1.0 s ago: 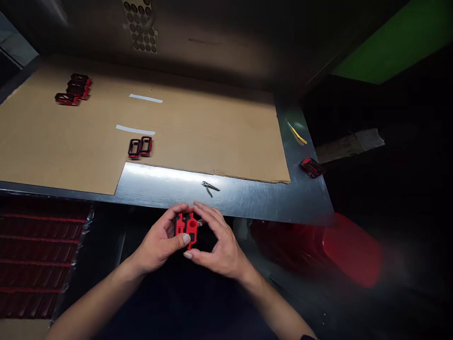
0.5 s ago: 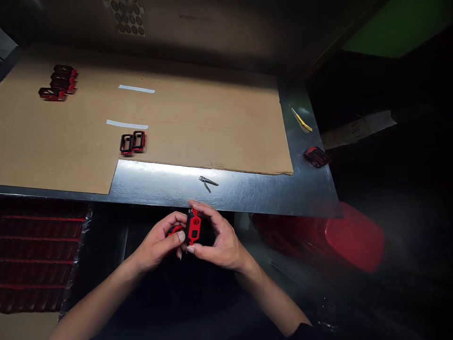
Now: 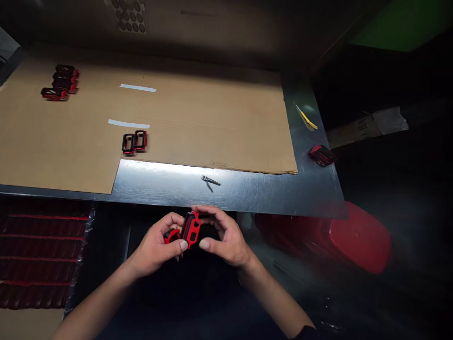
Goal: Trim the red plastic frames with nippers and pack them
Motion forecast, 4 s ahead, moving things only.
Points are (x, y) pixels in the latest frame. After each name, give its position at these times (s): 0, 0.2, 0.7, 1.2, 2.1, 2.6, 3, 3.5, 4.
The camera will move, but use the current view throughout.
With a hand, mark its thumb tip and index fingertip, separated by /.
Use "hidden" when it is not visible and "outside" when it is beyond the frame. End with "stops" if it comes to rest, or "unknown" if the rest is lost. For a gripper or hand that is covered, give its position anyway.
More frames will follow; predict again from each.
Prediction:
red and black plastic frame: (190, 230) (191, 232) (185, 228) (182, 235) (186, 247) (189, 254) (187, 248) (185, 238) (187, 244)
red and black plastic frame: (171, 236) (169, 239) (161, 234) (167, 240) (171, 250) (173, 255) (173, 248) (172, 247) (171, 250)
left hand: (189, 243)/(185, 231) (185, 245)/(186, 228) (177, 238)/(176, 210) (188, 251)/(181, 209) (184, 257)/(190, 221) (186, 262)/(193, 225) (183, 258)/(191, 223) (182, 246)/(180, 221) (189, 260)/(170, 223)
right hand: (199, 242)/(197, 210) (208, 225)/(196, 229) (191, 249)/(189, 242) (184, 252)/(183, 248) (191, 251)/(195, 249) (191, 244)/(194, 255) (198, 237)/(192, 237) (186, 252)/(183, 233) (191, 250)/(185, 236)

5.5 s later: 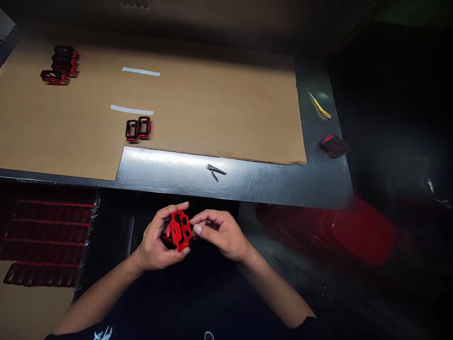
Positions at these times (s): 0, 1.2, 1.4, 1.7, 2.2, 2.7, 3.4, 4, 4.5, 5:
red and black plastic frame: (180, 230) (191, 239) (189, 239) (189, 239) (189, 239) (188, 239) (171, 234) (182, 230) (185, 231) (193, 226)
red and black plastic frame: (168, 233) (175, 239) (172, 239) (173, 239) (172, 240) (170, 240) (170, 235) (170, 231) (172, 233) (174, 232)
small metal nippers: (215, 170) (207, 247) (203, 246) (203, 247) (204, 248) (201, 248) (216, 171) (220, 168) stops
left hand: (189, 248)/(178, 207) (192, 254)/(190, 219) (190, 253)/(188, 218) (191, 254)/(189, 218) (191, 254)/(190, 220) (190, 254)/(188, 220) (178, 254)/(169, 211) (187, 247)/(178, 209) (184, 243)/(186, 208) (183, 238)/(186, 206)
right hand: (195, 224)/(191, 222) (204, 259)/(201, 257) (202, 259)/(199, 257) (203, 259)/(201, 257) (201, 260)/(200, 257) (202, 259)/(196, 257) (216, 178)/(219, 171) (203, 219)/(197, 218) (195, 234)/(186, 225) (191, 239)/(190, 233)

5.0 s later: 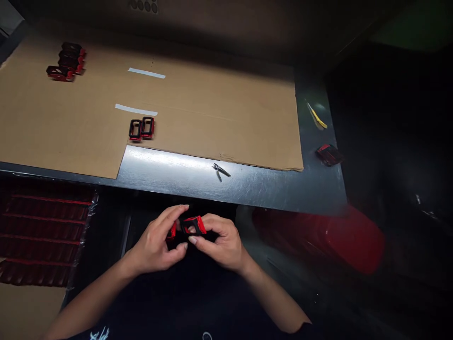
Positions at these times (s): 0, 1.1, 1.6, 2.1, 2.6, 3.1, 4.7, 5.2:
red and black plastic frame: (193, 227) (188, 225) (189, 223) (197, 227) (193, 228) (193, 226) outside outside
red and black plastic frame: (173, 232) (172, 228) (177, 227) (182, 236) (176, 227) (176, 225) outside outside
left hand: (182, 239)/(187, 206) (186, 234)/(186, 203) (188, 232)/(176, 205) (191, 235)/(183, 217) (192, 240)/(185, 199) (194, 239)/(182, 199) outside outside
right hand: (191, 239)/(190, 233) (203, 219)/(196, 217) (187, 238)/(190, 213) (202, 230)/(190, 214) (197, 221)/(191, 219) (198, 220)/(186, 219) unknown

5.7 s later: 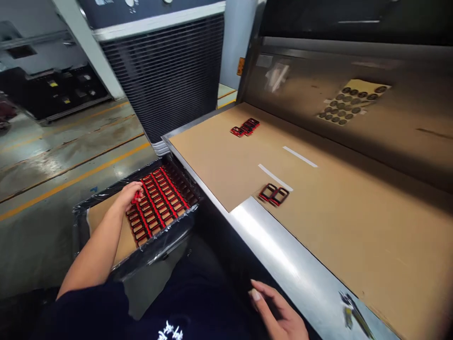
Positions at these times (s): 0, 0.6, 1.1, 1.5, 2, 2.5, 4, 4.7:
red and black plastic frame: (137, 196) (314, 337) (301, 330) (301, 319) (303, 322) (302, 330) (295, 333) (300, 329)
left hand: (147, 185)/(147, 185) (309, 335)/(327, 318) (281, 339)/(304, 301) (279, 312)/(303, 297) outside/(306, 293) (281, 329)/(320, 310) outside/(306, 321) outside/(313, 307)
right hand: (252, 293)/(250, 284) outside/(307, 326) outside/(303, 327) outside/(305, 337) outside/(295, 339) outside outside (360, 324)/(369, 324)

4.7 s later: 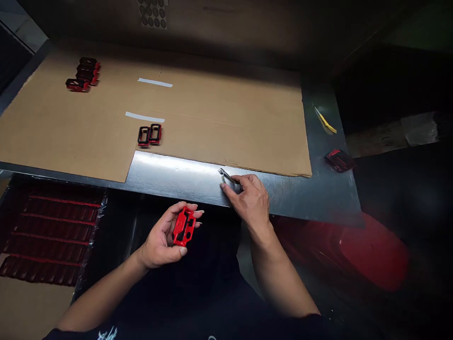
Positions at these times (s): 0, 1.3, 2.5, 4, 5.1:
red and black plastic frame: (184, 228) (197, 240) (179, 234) (187, 250) (186, 249)
small metal nippers: (227, 176) (212, 248) (219, 210) (221, 174) (221, 174)
left hand: (187, 251)/(188, 205) (189, 251)/(201, 215) (186, 250)/(178, 212) (188, 249)/(188, 236) (191, 255)/(187, 237)
right hand: (226, 182)/(231, 177) (212, 257)/(207, 256) (222, 220)/(220, 216) (195, 243)/(202, 257) (197, 254)/(186, 258)

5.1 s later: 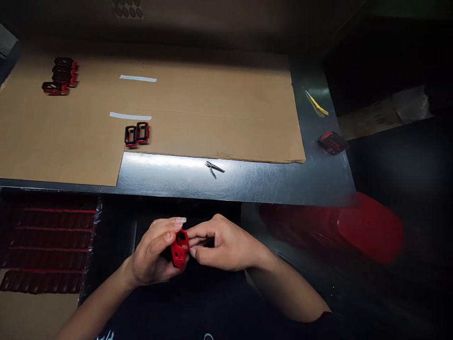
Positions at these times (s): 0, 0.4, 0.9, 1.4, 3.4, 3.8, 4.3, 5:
red and black plastic frame: (180, 248) (178, 245) (178, 235) (181, 226) hidden hidden hidden hidden
pair of red and black plastic frames: (333, 143) (333, 143) (333, 143) (333, 143) (333, 143) (339, 139) (202, 184) (178, 232)
left hand: (187, 253)/(178, 236) (185, 256)/(170, 222) (187, 256)/(174, 213) (190, 247)/(175, 209) unknown
right hand: (192, 251)/(182, 257) (206, 212)/(199, 212) (191, 253)/(181, 246) (184, 248)/(185, 232) (204, 192)/(203, 188) (326, 142)/(359, 126) (209, 189)/(207, 169) (180, 250)/(174, 207)

